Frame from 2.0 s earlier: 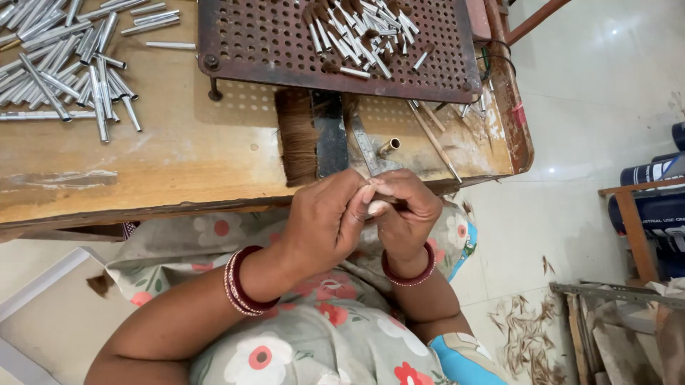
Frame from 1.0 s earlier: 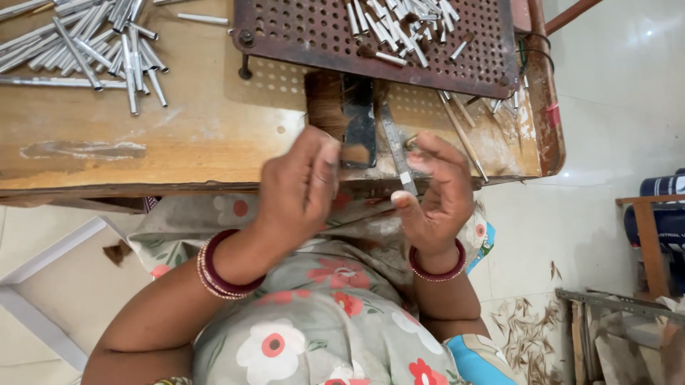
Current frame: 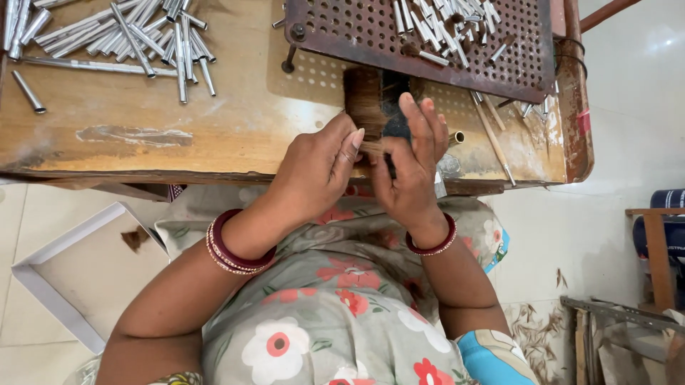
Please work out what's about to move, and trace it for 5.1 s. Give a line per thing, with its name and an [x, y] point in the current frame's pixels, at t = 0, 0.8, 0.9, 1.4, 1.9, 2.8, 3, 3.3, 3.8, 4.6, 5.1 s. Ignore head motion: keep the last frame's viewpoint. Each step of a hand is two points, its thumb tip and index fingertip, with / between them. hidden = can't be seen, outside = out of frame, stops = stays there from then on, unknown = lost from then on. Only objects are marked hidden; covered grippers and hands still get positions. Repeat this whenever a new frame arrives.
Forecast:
small brass tube: [455, 139] [455, 139] [455, 139] [455, 139] [455, 139] [447, 149] [445, 150] [446, 144] [452, 149] [453, 138] [443, 142]
tuft of brown bristles: [370, 147] hidden hidden hidden [420, 195] [450, 147] [452, 146] [452, 142] [454, 147] [455, 135] [458, 144]
left hand: [360, 135]/[350, 139] [389, 176]/[382, 171] [394, 177]/[388, 172] [402, 181]/[394, 185] [420, 186]/[413, 189] [429, 156]/[467, 105] [443, 153]/[470, 101] [400, 105]/[383, 84] [329, 99]/[317, 121] [329, 99]/[314, 98] [362, 129]/[354, 116]
right hand: [378, 151]/[382, 148] [393, 198]/[403, 164] [395, 190]/[404, 173] [400, 195]/[407, 180] [415, 201]/[422, 181] [451, 147]/[455, 141] [432, 190]/[481, 122] [418, 177]/[465, 123] [434, 147]/[449, 146] [429, 143]/[452, 141] [477, 141]/[471, 143]

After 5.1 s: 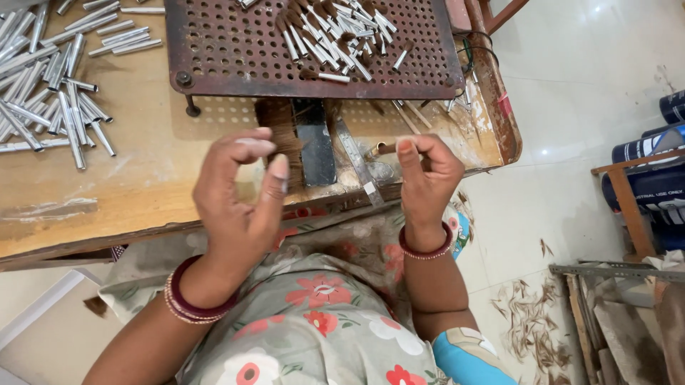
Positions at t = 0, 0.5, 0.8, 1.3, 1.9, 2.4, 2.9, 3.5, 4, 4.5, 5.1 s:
tuft of brown bristles: [389, 149] [376, 199] [367, 201] [380, 197] [381, 197] [364, 212] hidden hidden hidden hidden hidden
silver metal ferrule: hidden hidden hidden hidden hidden [349, 215] [348, 219] [347, 222] [341, 226] [353, 188] [278, 173]
silver metal ferrule: hidden hidden hidden hidden hidden hidden hidden hidden hidden [172, 122] [121, 81]
left hand: [278, 158]/[265, 148] [365, 195]/[359, 203] [355, 203]/[351, 210] [136, 100]/[131, 91] [44, 10]/[45, 5] [335, 221]/[333, 204] [325, 227]/[333, 207] [326, 227]/[330, 216] [331, 234]/[331, 220] [235, 159]/[229, 137] [282, 183]/[282, 183]
right hand: [404, 143]/[402, 146] [397, 203]/[391, 194] [362, 215]/[370, 198] [390, 194]/[395, 186] [390, 196]/[394, 186] [379, 211]/[371, 203] [360, 222]/[368, 211] [368, 226]/[376, 208] [358, 279]/[362, 203] [370, 200]/[371, 189] [427, 151]/[435, 149]

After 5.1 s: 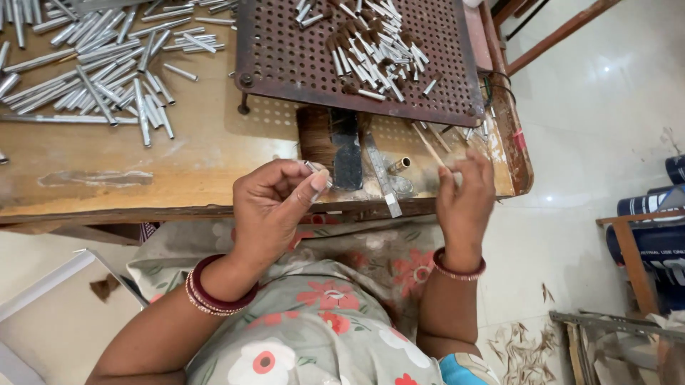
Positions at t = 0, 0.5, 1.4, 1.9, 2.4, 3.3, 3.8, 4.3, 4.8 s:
thin wooden stick: [438, 159] [372, 212] [437, 156] stops
tuft of brown bristles: hidden [312, 167] [360, 216] [365, 218] [370, 221] [400, 211] hidden hidden hidden
silver metal ferrule: [315, 170] [324, 177] [368, 224] [367, 237] [374, 236] [407, 224] hidden hidden hidden
left hand: [318, 179]/[317, 179] [323, 182]/[326, 182] [364, 228]/[357, 212] [347, 215]/[350, 221] [374, 243]/[370, 231] [371, 256]/[362, 245] [323, 157]/[322, 137] [335, 179]/[321, 147] [297, 182]/[288, 149]
right hand: [449, 167]/[458, 166] [392, 226]/[400, 218] [371, 238]/[378, 224] [371, 252]/[376, 234] [377, 254]/[385, 247] [415, 235]/[414, 224] [445, 86]/[451, 59] [353, 179]/[358, 173] [321, 176]/[322, 172]

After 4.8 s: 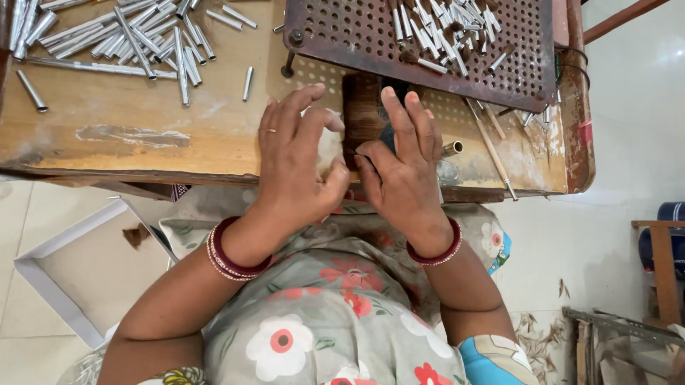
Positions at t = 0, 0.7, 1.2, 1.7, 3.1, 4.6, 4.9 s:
tuft of brown bristles: hidden [411, 155] [420, 201] [461, 159] [459, 155] [449, 196] [448, 205]
left hand: [338, 161]/[334, 124] [361, 166]/[352, 143] [416, 195]/[404, 196] [446, 173]/[460, 111] [320, 121]/[308, 107] [440, 198]/[435, 195] [438, 198]/[426, 201]
right hand: [361, 157]/[364, 153] [414, 158]/[421, 153] [409, 205]/[418, 186] [478, 153]/[474, 153] [438, 155]/[452, 158] [471, 199]/[458, 198] [448, 221]/[449, 188]

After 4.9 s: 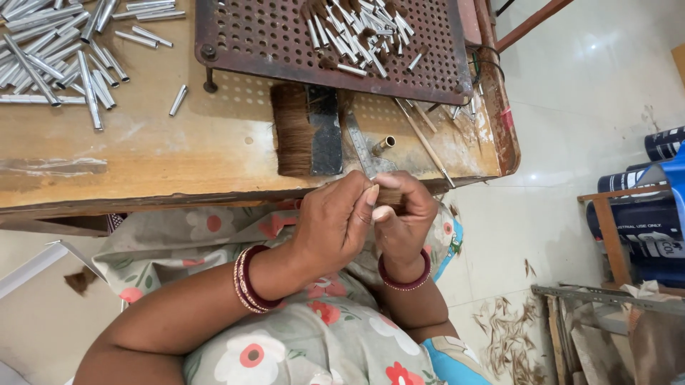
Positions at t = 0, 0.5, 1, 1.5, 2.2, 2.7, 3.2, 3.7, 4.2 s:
thin wooden stick: [425, 142] [425, 142] [425, 142] [425, 142] [425, 142] [425, 142] [425, 142] [426, 130] [359, 201]
tuft of brown bristles: [387, 196] [370, 198] [378, 191] [381, 200] hidden hidden hidden hidden [297, 149]
silver metal ferrule: [178, 99] [178, 99] [268, 147] [366, 198] [364, 209] [354, 211] [367, 217] [317, 176] [304, 160]
left hand: [374, 191]/[365, 195] [332, 168]/[322, 167] [183, 109]/[177, 84] [343, 205]/[357, 187] [352, 216]/[357, 199] [344, 214]/[349, 203] [353, 223]/[362, 210] [322, 184]/[320, 177] [307, 164]/[312, 158]
right hand: [390, 211]/[389, 180] [380, 196]/[384, 187] [388, 186]/[389, 182] [399, 200]/[389, 194] [378, 212]/[389, 205] [378, 223]/[389, 204] [376, 258]/[390, 190] [433, 133]/[442, 124] [383, 215]/[392, 207]

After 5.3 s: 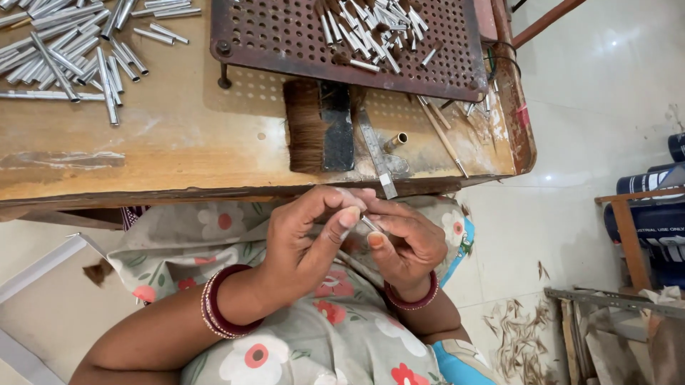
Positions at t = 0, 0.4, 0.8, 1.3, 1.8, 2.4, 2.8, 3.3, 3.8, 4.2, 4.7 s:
tuft of brown bristles: hidden hidden [363, 210] [412, 194] [400, 201] hidden hidden hidden hidden hidden hidden
silver metal ferrule: [371, 225] [366, 231] [367, 226] [416, 212] [406, 216] hidden hidden hidden hidden hidden hidden
tuft of brown bristles: hidden hidden hidden hidden hidden hidden hidden hidden hidden [315, 153] [352, 166]
left hand: [351, 214]/[355, 210] [343, 207]/[347, 212] [364, 234]/[367, 227] [371, 244]/[371, 224] [375, 247]/[359, 230] [317, 169]/[307, 101] [317, 177]/[313, 97] [308, 151]/[308, 98] [281, 139]/[271, 110] [313, 165]/[305, 150] [322, 165]/[313, 153]
right hand: [371, 234]/[376, 218] [368, 243]/[376, 230] [357, 241]/[374, 232] [415, 223]/[425, 214] [412, 228]/[411, 216] [421, 85]/[425, 66] [351, 160]/[355, 154] [404, 142]/[365, 89] [325, 152]/[326, 144] [323, 152]/[327, 149] [361, 167]/[369, 161]

